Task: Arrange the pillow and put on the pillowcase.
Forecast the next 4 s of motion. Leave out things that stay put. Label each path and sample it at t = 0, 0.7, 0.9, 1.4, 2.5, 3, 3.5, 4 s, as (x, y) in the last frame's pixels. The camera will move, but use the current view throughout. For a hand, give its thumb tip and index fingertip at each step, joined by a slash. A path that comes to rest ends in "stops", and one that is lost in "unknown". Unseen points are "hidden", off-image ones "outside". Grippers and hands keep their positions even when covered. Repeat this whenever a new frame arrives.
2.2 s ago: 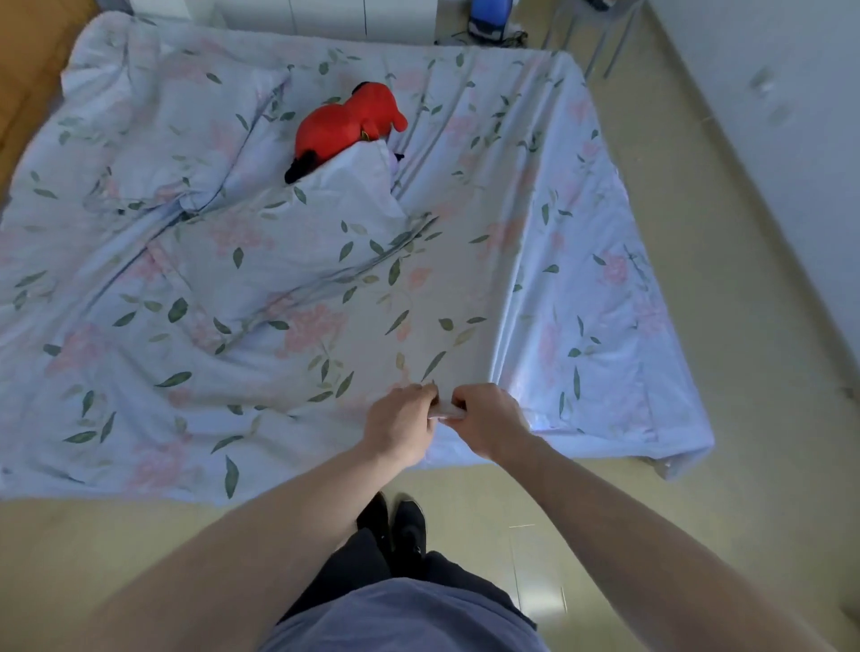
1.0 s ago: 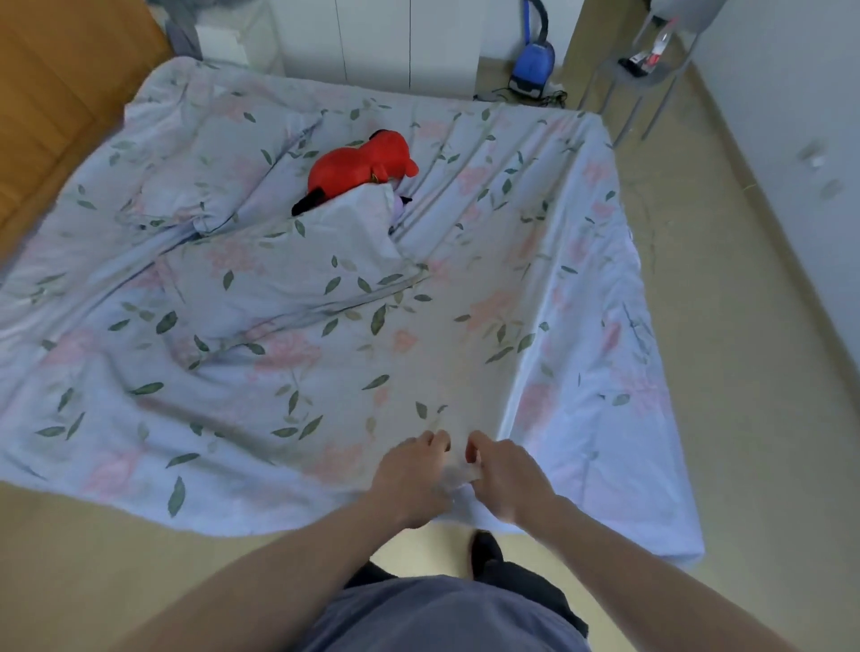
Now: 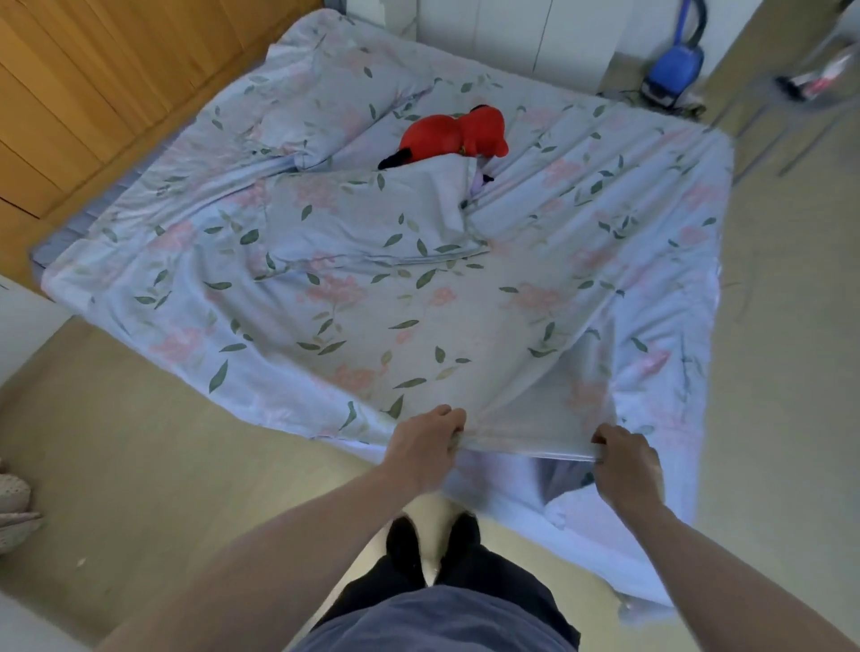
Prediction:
light blue floral sheet: (427, 285) (481, 301) (513, 304) (562, 315) (597, 358) (626, 387) (753, 373) (723, 348)
left hand: (446, 435)/(451, 436) (556, 488)/(559, 445) (632, 468)/(631, 462) (675, 488)/(685, 491) (773, 545)/(757, 565) (791, 587)/(785, 596) (834, 575)/(851, 592) (819, 594)/(822, 593)
right hand: (616, 469)/(599, 455) (646, 465)/(627, 462) (670, 482)/(658, 468) (729, 500)/(716, 496) (824, 583)/(806, 579) (845, 629)/(836, 626) (818, 509)/(775, 541) (836, 529)/(823, 542)

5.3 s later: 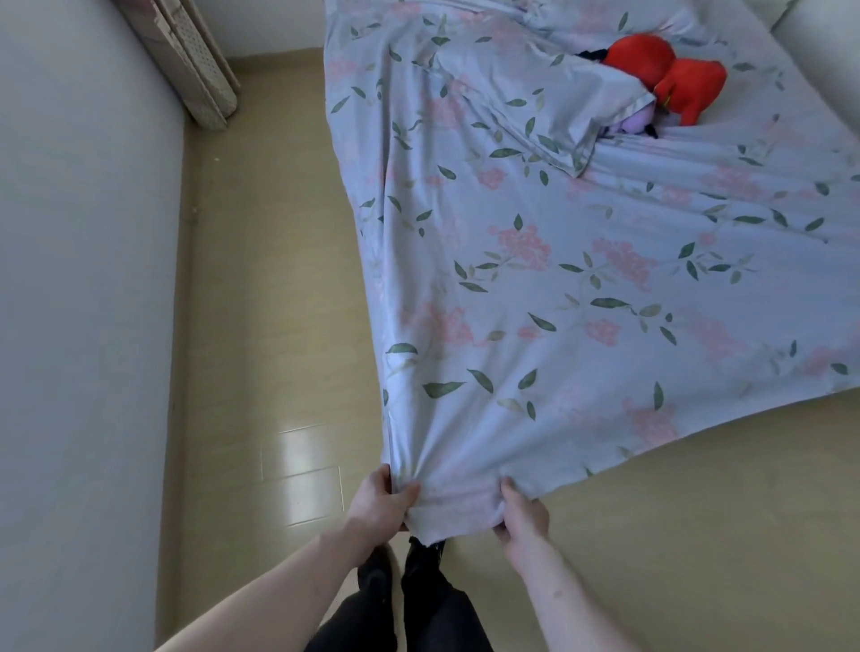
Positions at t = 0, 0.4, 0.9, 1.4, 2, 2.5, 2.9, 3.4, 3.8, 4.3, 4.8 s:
light blue floral sheet: (517, 175) (506, 218) (488, 267) (486, 261) (479, 251) (488, 216) (491, 197) (477, 184) (455, 176) (436, 156) (444, 130)
left hand: (414, 483)/(411, 479) (402, 507)/(399, 500) (401, 512)/(392, 520) (398, 461)/(393, 470) (396, 407)/(394, 414) (370, 377)/(370, 383) (371, 326)/(371, 339) (353, 333)/(353, 337) (358, 228)/(354, 234) (335, 235)/(336, 239) (337, 163)/(332, 170)
right hand: (499, 478)/(499, 483) (484, 510)/(481, 516) (467, 522)/(465, 534) (462, 531)/(461, 539) (458, 513)/(455, 520) (440, 412)/(438, 410) (430, 359)/(429, 355) (403, 303)/(405, 297) (380, 256)/(387, 250) (360, 230)/(367, 225) (359, 162)/(363, 160)

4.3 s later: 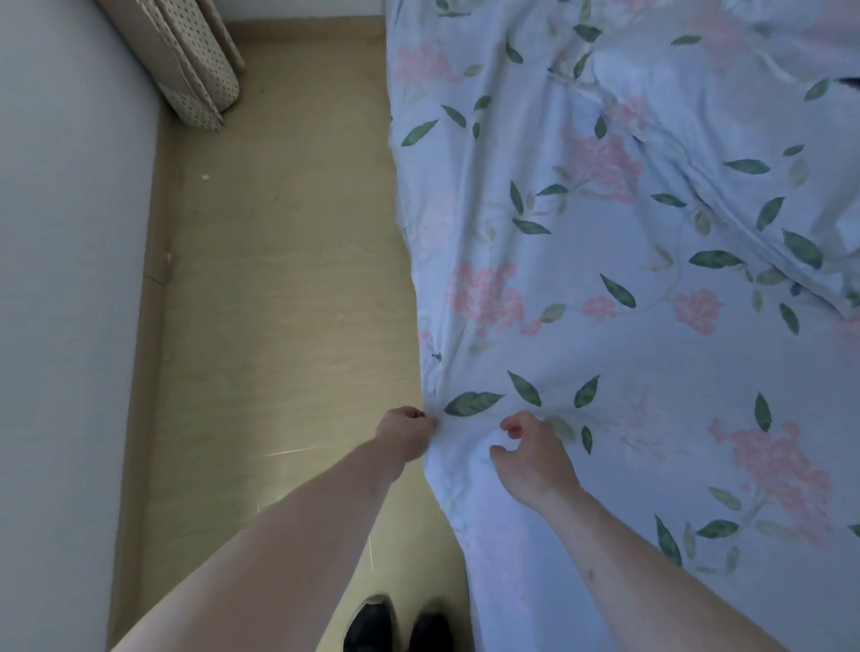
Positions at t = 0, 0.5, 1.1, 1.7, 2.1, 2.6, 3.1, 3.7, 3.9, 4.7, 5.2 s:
light blue floral sheet: (672, 302) (657, 225) (610, 177) (556, 97) (536, 61) (535, 68) (520, 74) (518, 68) (518, 62) (529, 93) (535, 71)
left hand: (430, 422)/(432, 429) (429, 259)/(412, 262) (380, 235)/(373, 248) (414, 45)/(388, 59) (380, 27)/(373, 33) (390, 9)/(384, 24) (410, 10)/outside outside outside outside (429, 30)/(409, 45)
right hand: (497, 443)/(504, 421) (486, 280)/(489, 268) (467, 182)/(469, 174) (437, 72)/(444, 69) (438, 50)/(445, 50) (438, 44)/(447, 43) (439, 53)/(443, 47) (432, 61)/(447, 55) (439, 52)/(445, 46) (435, 33)/(435, 28) (422, 86)/(436, 62)

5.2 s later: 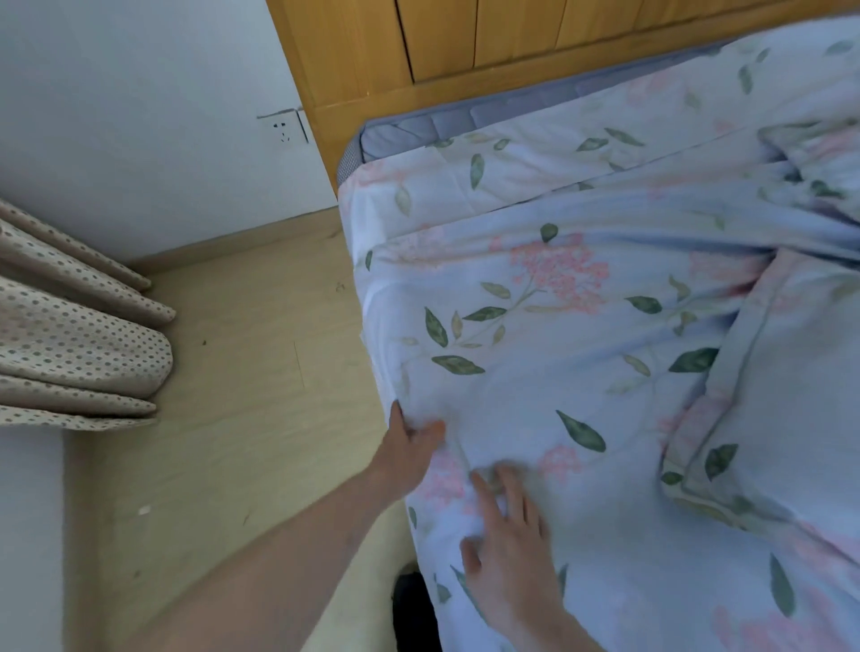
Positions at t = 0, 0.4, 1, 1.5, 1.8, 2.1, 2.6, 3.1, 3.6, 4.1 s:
light blue floral sheet: (672, 551) outside stops
left hand: (449, 422)/(411, 399) (434, 584)/(421, 552) outside unknown
right hand: (460, 552)/(470, 479) outside outside unknown

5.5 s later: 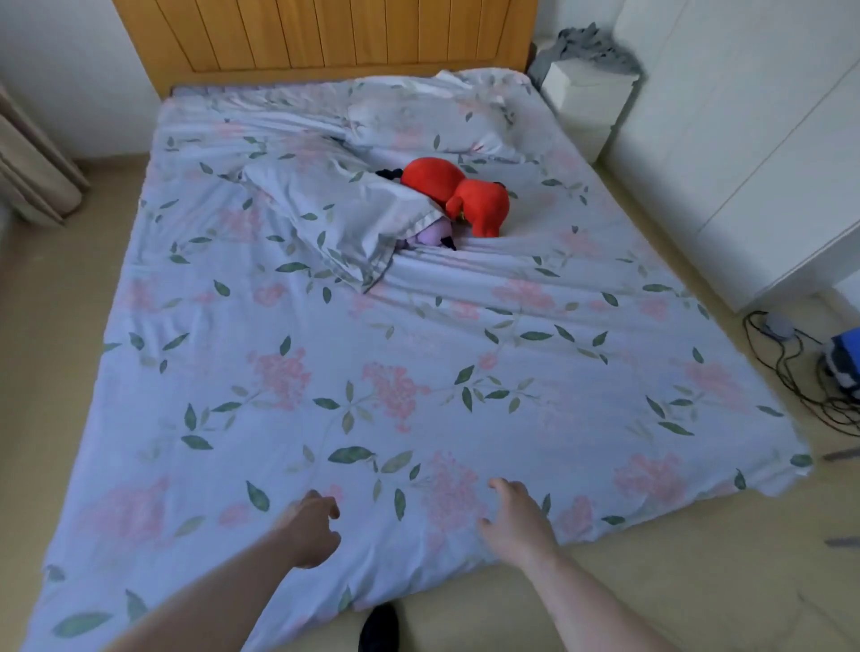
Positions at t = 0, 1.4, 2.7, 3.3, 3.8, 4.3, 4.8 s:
light blue floral sheet: (383, 309) (353, 363) (372, 321) stops
left hand: (336, 532)/(338, 515) (207, 601)/(185, 615) outside outside outside outside outside
right hand: (480, 516)/(490, 482) (403, 535)/(403, 520) outside/(207, 598) outside outside outside outside

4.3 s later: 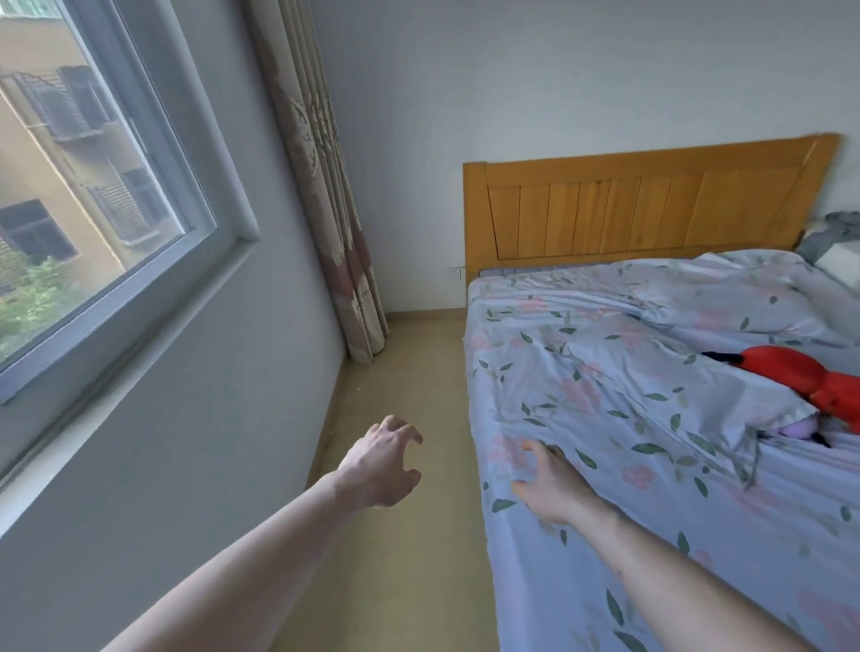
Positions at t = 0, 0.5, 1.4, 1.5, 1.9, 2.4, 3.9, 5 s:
floral pillow: (685, 397) (685, 397) (685, 397) (685, 397) (685, 397) (668, 404) (563, 380) (562, 382)
left hand: (419, 470)/(420, 436) (424, 377)/(433, 358) (504, 270)/(510, 264) (511, 265)/(517, 261) (524, 264)/(530, 264) (536, 305)/(541, 304) (527, 315)/(528, 319) (532, 318)/(526, 326)
right hand: (518, 479)/(522, 446) (523, 415)/(541, 397) (561, 303)/(580, 301) (563, 301)/(580, 299) (565, 294)/(577, 312) (602, 334)/(598, 348) (554, 337)/(574, 348) (574, 304)/(591, 302)

